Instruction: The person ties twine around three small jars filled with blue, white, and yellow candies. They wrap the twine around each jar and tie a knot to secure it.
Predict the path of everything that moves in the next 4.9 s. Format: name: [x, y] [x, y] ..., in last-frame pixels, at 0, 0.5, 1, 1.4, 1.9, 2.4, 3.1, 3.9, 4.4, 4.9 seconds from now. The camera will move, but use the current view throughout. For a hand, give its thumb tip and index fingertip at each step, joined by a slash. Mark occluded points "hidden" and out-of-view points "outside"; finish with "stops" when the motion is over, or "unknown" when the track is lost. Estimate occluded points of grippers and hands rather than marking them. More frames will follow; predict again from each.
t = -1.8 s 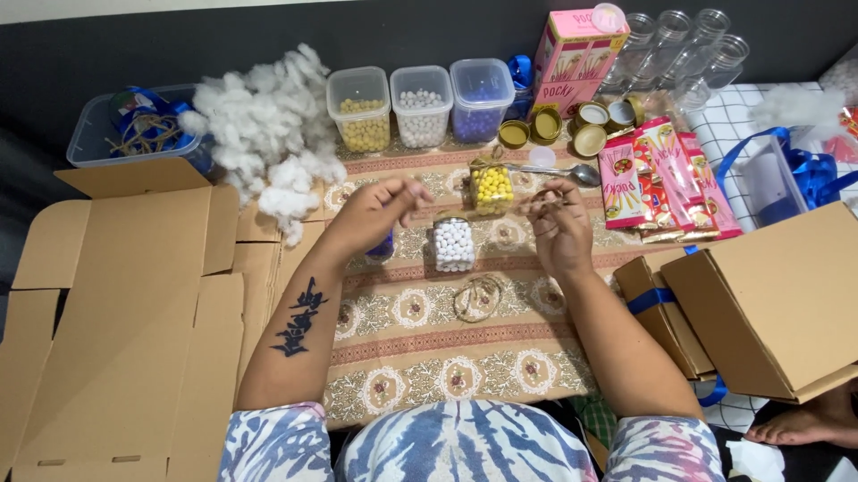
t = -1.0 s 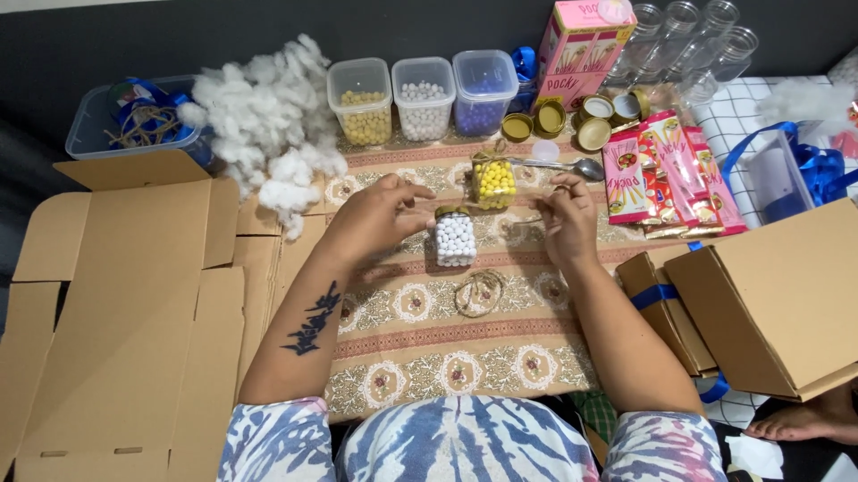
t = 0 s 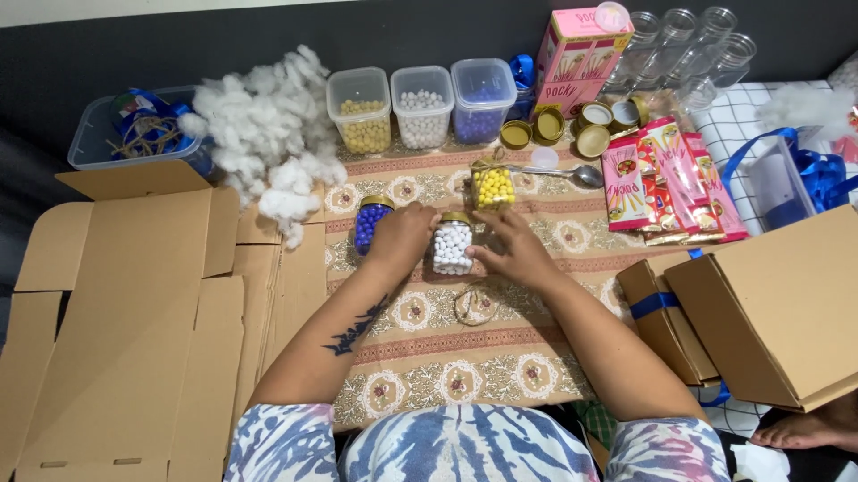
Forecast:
jar of white candies: [452, 245] [460, 259] [457, 257] [457, 257] [457, 257] [456, 272] [447, 258] [439, 263] stops
piece of twine: [456, 222] [443, 242] [464, 222] [471, 229] [474, 236] [450, 246] [459, 231] [465, 227] [464, 207] [456, 203]
left hand: [436, 224]/[429, 228] [424, 247]/[429, 253] [420, 230]/[445, 203] [439, 230]/[449, 225] [426, 234]/[431, 237] [441, 254]/[450, 246] [433, 250]/[446, 241] [428, 210]/[456, 186] [458, 207]/[458, 219] [447, 206]/[459, 189]
right hand: [465, 253]/[471, 213] [473, 283]/[474, 230] [497, 238]/[486, 220] [516, 228]/[500, 216] [496, 247]/[490, 240] [468, 307]/[466, 238] [474, 268]/[471, 227] [497, 228]/[488, 222] [494, 211]/[487, 205] [475, 191]/[466, 171]

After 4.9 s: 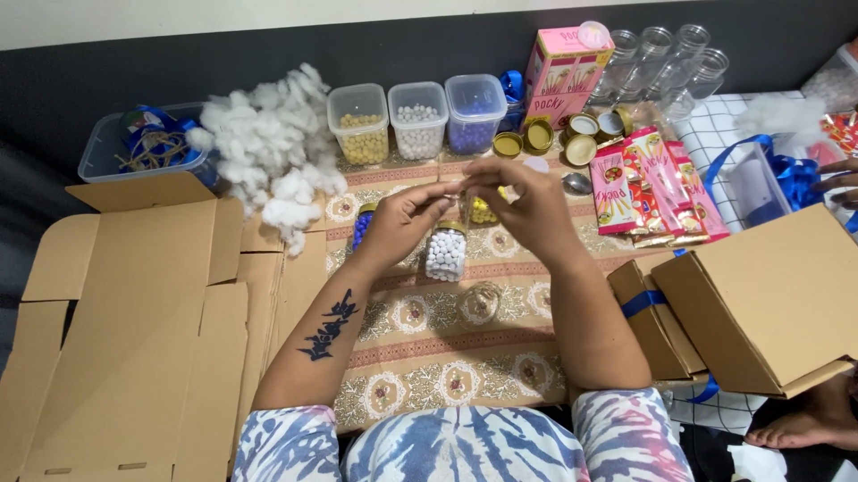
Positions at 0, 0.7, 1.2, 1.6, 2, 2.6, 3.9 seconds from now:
piece of twine: [454, 205] [447, 220] [440, 225] [438, 221] [442, 226] [436, 238] [442, 232]
left hand: [446, 208]/[456, 193] [443, 222]/[454, 220] [435, 215]/[415, 208] [432, 227]/[436, 228] [421, 237]/[423, 238] [347, 251]/[365, 251] [434, 237]/[430, 244]
right hand: [471, 193]/[463, 174] [449, 218]/[447, 204] [445, 243]/[439, 237] [448, 217]/[431, 202] [461, 217]/[454, 212] [510, 232]/[506, 233] [451, 223]/[450, 228]

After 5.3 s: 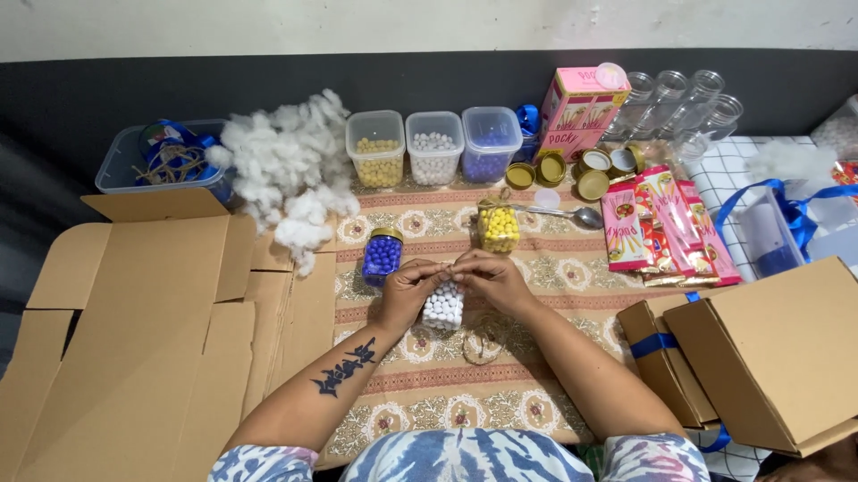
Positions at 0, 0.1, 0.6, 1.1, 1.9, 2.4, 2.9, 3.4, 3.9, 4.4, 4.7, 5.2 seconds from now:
left hand: [446, 277]/[446, 270] [445, 272]/[446, 266] [444, 274]/[446, 265] [443, 274]/[438, 260] [447, 270]/[449, 260] [450, 279]/[447, 269] [447, 285]/[450, 285] [446, 280]/[446, 286] [444, 283]/[444, 285] [433, 288]/[436, 287] [429, 282]/[430, 283] [413, 282]/[428, 274]
right hand: [456, 277]/[451, 270] [460, 276]/[452, 269] [453, 284]/[450, 278] [455, 279]/[456, 256] [453, 279]/[456, 278] [450, 279]/[450, 276] [455, 277]/[458, 269] [454, 279]/[457, 272] [455, 282]/[466, 235] [460, 280]/[466, 239] [468, 278]/[470, 240] [485, 282]/[474, 251]

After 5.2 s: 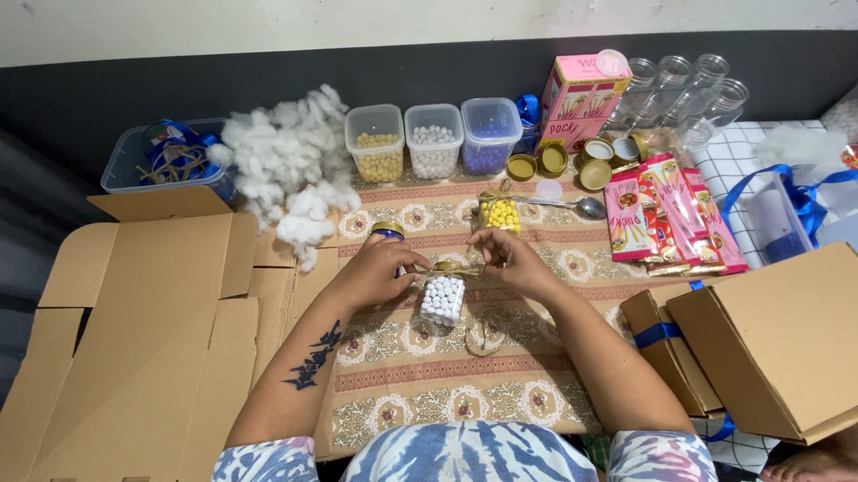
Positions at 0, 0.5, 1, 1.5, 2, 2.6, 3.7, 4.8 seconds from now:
left hand: [414, 277]/[429, 269] [413, 277]/[423, 266] [418, 277]/[423, 261] [424, 275]/[428, 265] [443, 273]/[445, 265] [439, 272]/[441, 267] [439, 285]/[444, 280] [418, 285]/[433, 278]
right hand: [486, 276]/[475, 245] [491, 276]/[478, 248] [480, 260]/[476, 248] [461, 268]/[456, 261] [455, 267]/[456, 261] [461, 266]/[462, 263] [458, 275]/[452, 274] [469, 285]/[452, 278]

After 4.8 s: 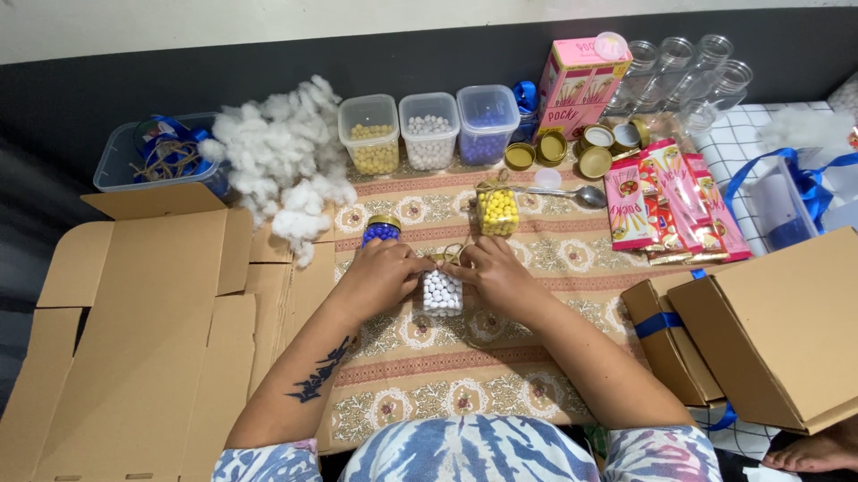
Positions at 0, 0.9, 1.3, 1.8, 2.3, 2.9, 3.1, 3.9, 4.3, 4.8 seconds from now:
jar of white candies: [442, 288] [442, 288] [442, 288] [442, 288] [443, 284] [457, 209] [455, 202] stops
jar of blue candies: [381, 230] [381, 230] [381, 230] [381, 230] [393, 253] [383, 246] [396, 256] [434, 288] stops
piece of twine: [444, 261] [442, 261] [441, 260] [442, 262] [434, 261] [448, 190] [447, 178] stops
piece of twine: [483, 327] [483, 327] [483, 327] [483, 327] [483, 327] [483, 327] [483, 327] [463, 268] [455, 265] [457, 262]
left hand: [414, 279]/[429, 271] [422, 278]/[431, 264] [426, 259]/[427, 245] [420, 264]/[429, 256] [408, 239]/[411, 228] [383, 278]/[383, 226] [400, 291]/[398, 237] [457, 285]/[458, 252] [449, 259]/[450, 255] [444, 276]/[450, 261]
right hand: [466, 278]/[449, 271] [469, 277]/[445, 268] [456, 255]/[453, 244] [467, 269]/[458, 259] [450, 313]/[439, 266] [464, 247]/[458, 240] [468, 251]/[461, 236] [466, 269]/[465, 254] [462, 259]/[466, 252] [467, 255]/[464, 251]

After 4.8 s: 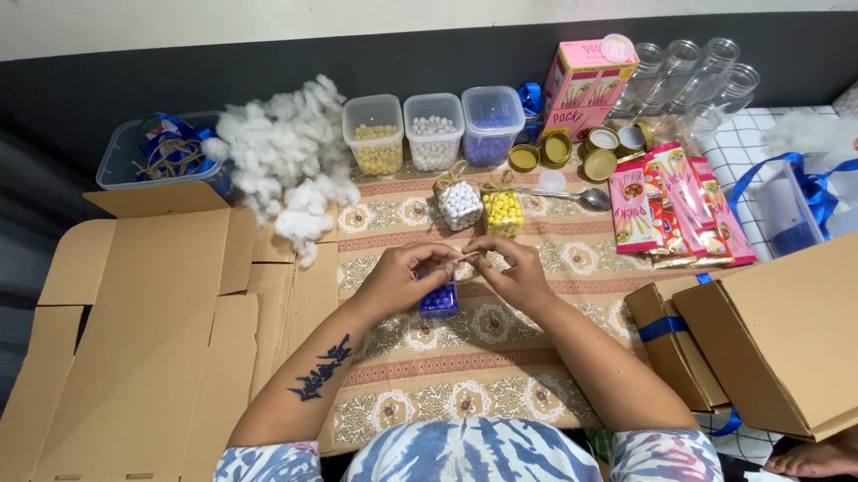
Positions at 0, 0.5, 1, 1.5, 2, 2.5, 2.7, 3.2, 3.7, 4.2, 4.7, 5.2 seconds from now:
piece of twine: [460, 264] [454, 250] [464, 254] [441, 252] [411, 274] [410, 275] [404, 280] [431, 265] [440, 256] [447, 259] [448, 249] [449, 252]
left hand: [446, 278]/[452, 263] [429, 242]/[437, 255] [424, 246]/[427, 252] [415, 252]/[424, 250] [407, 290]/[419, 272] [406, 280]/[416, 272] [390, 284]/[388, 287] [402, 269]/[393, 280] [416, 244]/[398, 265] [426, 257]/[421, 267] [427, 230]/[427, 256] [437, 256]/[445, 244]
right hand: [470, 257]/[467, 253] [474, 255]/[471, 242] [493, 227]/[480, 244] [461, 259]/[455, 251] [446, 319]/[445, 260] [448, 317]/[450, 261] [451, 309]/[456, 260] [469, 273]/[466, 268] [475, 247]/[465, 246] [485, 278]/[484, 274] [470, 249]/[461, 245] [458, 247]/[454, 241]

